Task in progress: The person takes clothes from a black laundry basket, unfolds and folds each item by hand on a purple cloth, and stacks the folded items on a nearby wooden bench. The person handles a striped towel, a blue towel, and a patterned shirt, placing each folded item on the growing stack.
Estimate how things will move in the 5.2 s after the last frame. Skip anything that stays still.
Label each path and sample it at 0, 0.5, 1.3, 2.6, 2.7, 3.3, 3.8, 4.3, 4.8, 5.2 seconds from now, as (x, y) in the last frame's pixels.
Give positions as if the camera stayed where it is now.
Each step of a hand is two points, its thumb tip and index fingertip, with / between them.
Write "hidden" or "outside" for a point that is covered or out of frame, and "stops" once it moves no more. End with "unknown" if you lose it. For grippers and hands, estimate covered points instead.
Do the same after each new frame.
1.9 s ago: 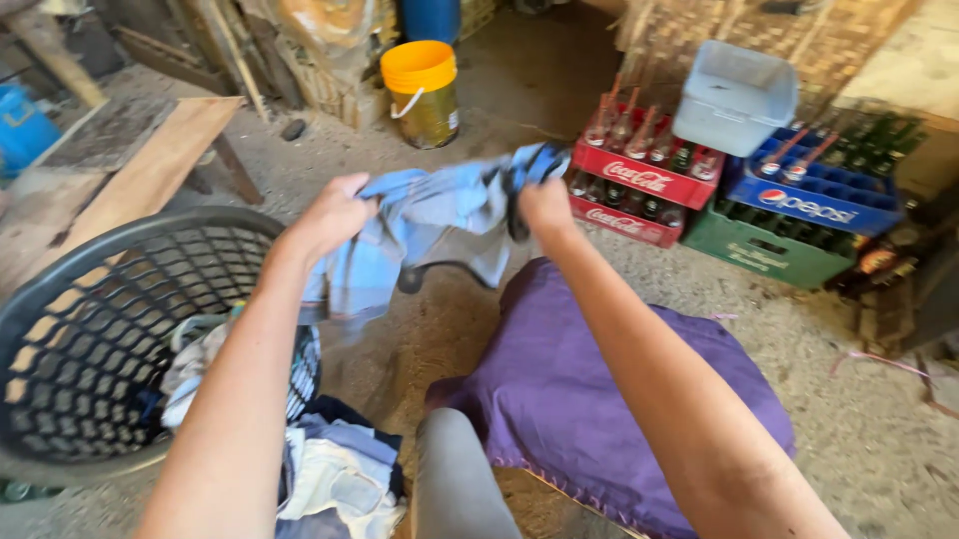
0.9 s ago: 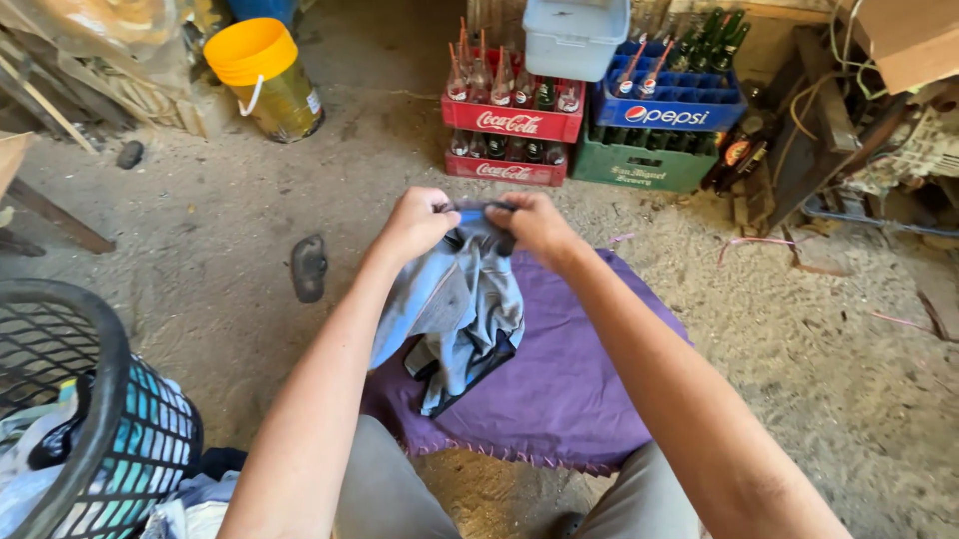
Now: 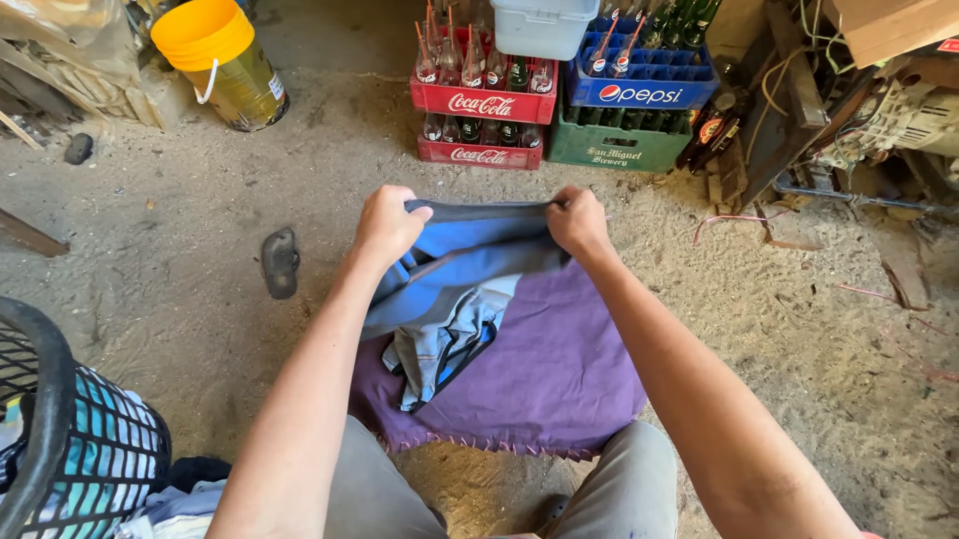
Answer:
blue and gray striped garment: (454, 284) (453, 301) (451, 305) (481, 266) (485, 252) (492, 229) (466, 220) (456, 183) (464, 218) (464, 196)
left hand: (430, 212)/(423, 211) (463, 214)/(469, 216) (466, 215)/(478, 218) (433, 230)/(438, 226) (429, 236)/(432, 230) (364, 221)/(372, 220) (279, 157)/(276, 138) (251, 108)/(246, 91) (342, 93)/(337, 83) (460, 55)/(462, 34)
right hand: (550, 208)/(545, 205) (497, 227)/(494, 217) (482, 222)/(480, 184) (529, 171)/(526, 157) (536, 152)/(537, 142) (586, 140)/(589, 138) (658, 136)/(651, 125) (673, 87)/(679, 66) (574, 76)/(585, 75) (460, 41)/(479, 10)

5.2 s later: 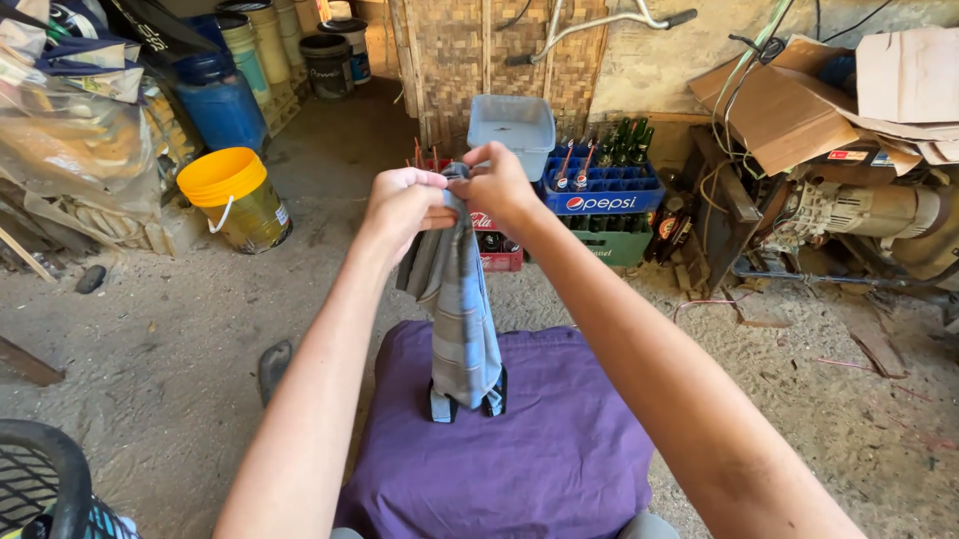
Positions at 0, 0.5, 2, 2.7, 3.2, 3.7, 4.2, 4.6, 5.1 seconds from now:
blue and gray striped garment: (457, 299) (455, 306) (469, 308) (465, 317) (486, 346) (471, 340) (472, 329) (490, 318) (479, 297)
left hand: (449, 196)/(450, 181) (460, 198)/(453, 179) (415, 262)/(411, 258) (428, 240)/(401, 215) (461, 270)/(454, 266) (460, 252)/(457, 246) (456, 242)/(443, 221) (453, 290)/(447, 276) (445, 248)/(436, 240)
right hand: (448, 185)/(461, 163) (449, 173)/(445, 174) (547, 199)/(549, 198) (542, 193)/(537, 200) (487, 238)/(489, 242) (500, 288)/(499, 275) (488, 260)/(487, 251) (521, 238)/(522, 239) (512, 281)/(510, 263)

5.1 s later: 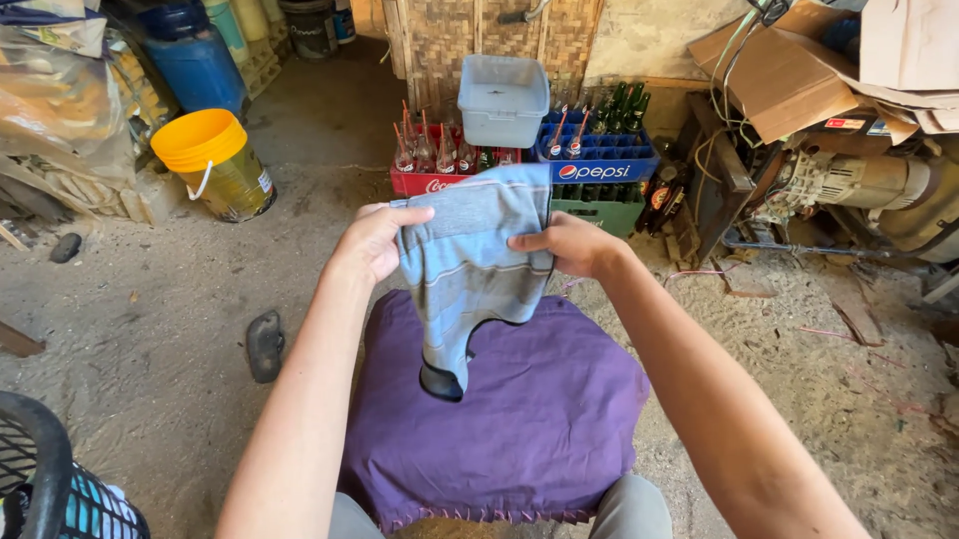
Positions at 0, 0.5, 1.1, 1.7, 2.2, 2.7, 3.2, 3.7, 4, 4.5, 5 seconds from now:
blue and gray striped garment: (472, 266) (485, 295) (480, 282) (481, 274) (481, 287) (461, 312) (481, 315) (512, 316) (507, 323) (485, 294) (486, 312)
left hand: (437, 215)/(428, 207) (429, 256)/(401, 227) (446, 269)/(424, 217) (442, 248)/(431, 214) (419, 234)/(421, 221) (436, 221)/(450, 214) (498, 253)/(465, 206) (450, 284)/(456, 274) (427, 261)/(430, 250) (420, 225)/(423, 242) (441, 268)/(435, 263)
right hand: (506, 250)/(505, 232) (528, 247)/(536, 224) (530, 214)/(544, 195) (527, 237)/(538, 203) (543, 236)/(546, 210) (508, 298)/(502, 301) (475, 242)/(471, 225) (528, 234)/(536, 226) (547, 254)/(555, 244) (547, 256)/(558, 257) (543, 261)/(547, 255)

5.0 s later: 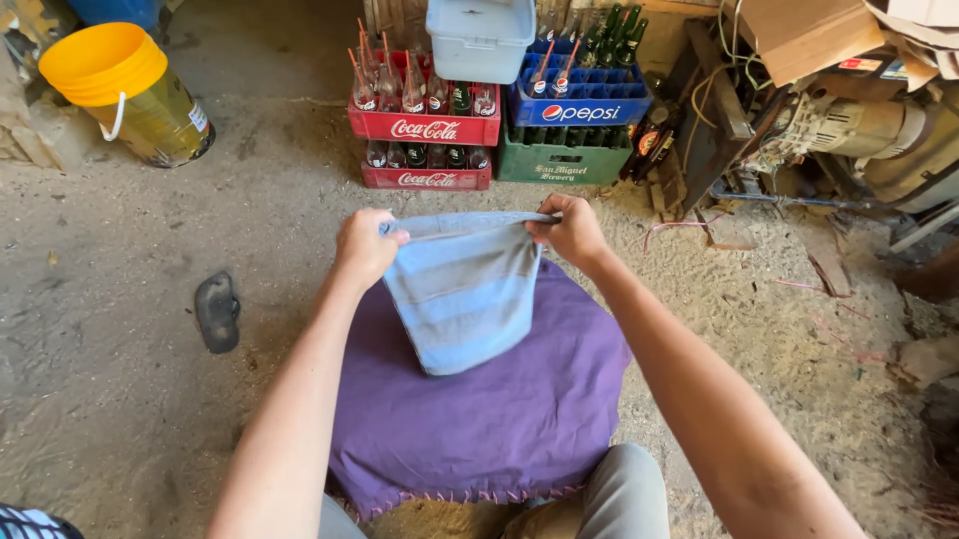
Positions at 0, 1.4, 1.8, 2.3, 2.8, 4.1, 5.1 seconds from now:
blue and gray striped garment: (462, 287) (448, 337) (450, 326) (452, 325) (451, 326) (694, 411) outside
left hand: (407, 236)/(400, 230) (399, 330)/(394, 326) (409, 297)/(394, 295) (405, 311)/(401, 313) (399, 314)/(384, 317) (655, 363)/(644, 351) outside
right hand: (527, 229)/(532, 222) (504, 321)/(508, 319) (493, 289)/(498, 293) (487, 299)/(489, 293) (497, 311)/(511, 308) (738, 448)/(735, 449) outside

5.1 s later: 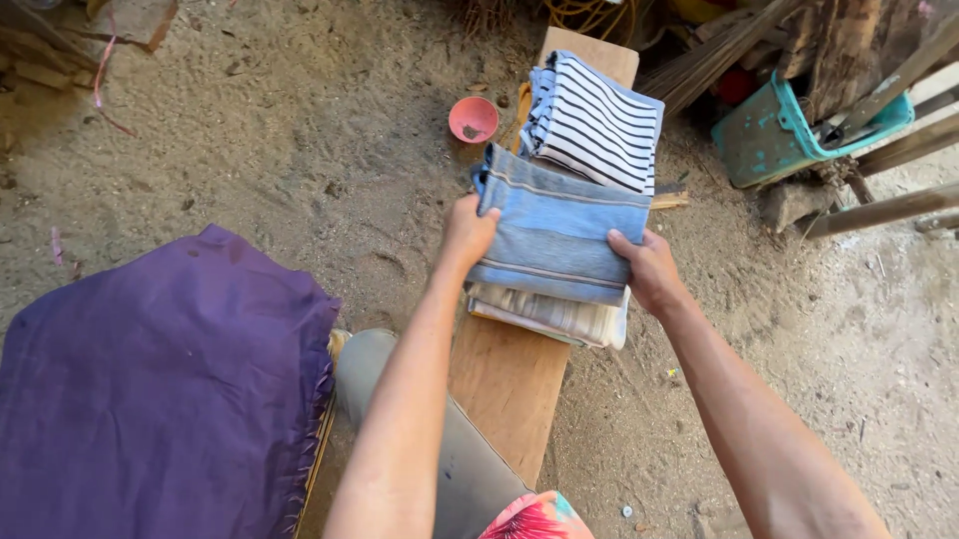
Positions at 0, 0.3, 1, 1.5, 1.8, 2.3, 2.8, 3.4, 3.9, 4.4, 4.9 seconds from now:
blue and gray striped garment: (557, 229) (574, 246) (570, 250) (562, 261) (555, 259) (555, 259) (555, 259) (555, 259) hidden hidden hidden
left hand: (501, 213)/(495, 207) (517, 225)/(509, 222) (505, 236)/(494, 228) (540, 253)/(539, 221) (538, 257)/(534, 225) (531, 262)/(523, 232) (372, 254)/(352, 223) (8, 452)/outside outside outside outside
right hand: (607, 229)/(609, 224) (625, 248)/(628, 245) (626, 244)/(623, 248) (604, 253)/(629, 227) (558, 244)/(582, 218) (553, 248)/(576, 223) (464, 233)/(477, 217) (140, 338)/(155, 313) outside outside outside

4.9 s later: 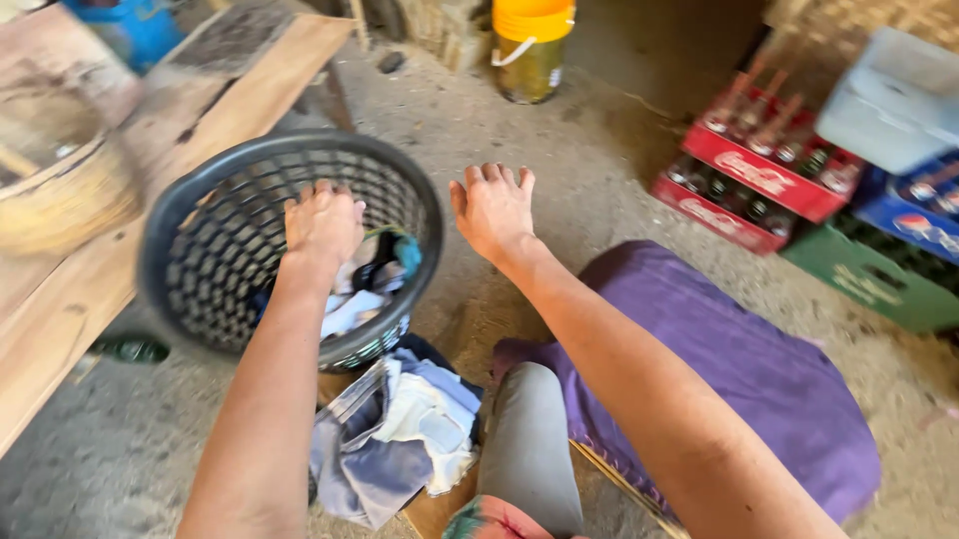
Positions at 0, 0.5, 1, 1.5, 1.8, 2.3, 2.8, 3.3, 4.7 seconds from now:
pale blue patterned shirt: (352, 310) (352, 310) (352, 310) (358, 261) (369, 236) (476, 193) (673, 193) (736, 310) (750, 356)
left hand: (364, 208)/(342, 200) (345, 274)/(331, 275) (374, 270)/(363, 277) (378, 246)/(368, 223) (378, 168)/(373, 146) (536, 171)/(503, 85) (685, 201)/(650, 103) (735, 240)/(725, 221) (690, 296)/(695, 287)
right hand: (453, 186)/(471, 185) (376, 258)/(368, 246) (386, 279)/(367, 234) (393, 170)/(391, 166) (416, 208)/(452, 138) (512, 121)/(497, 125) (730, 108)/(694, 110) (758, 274)/(791, 259) (833, 381)/(825, 363)

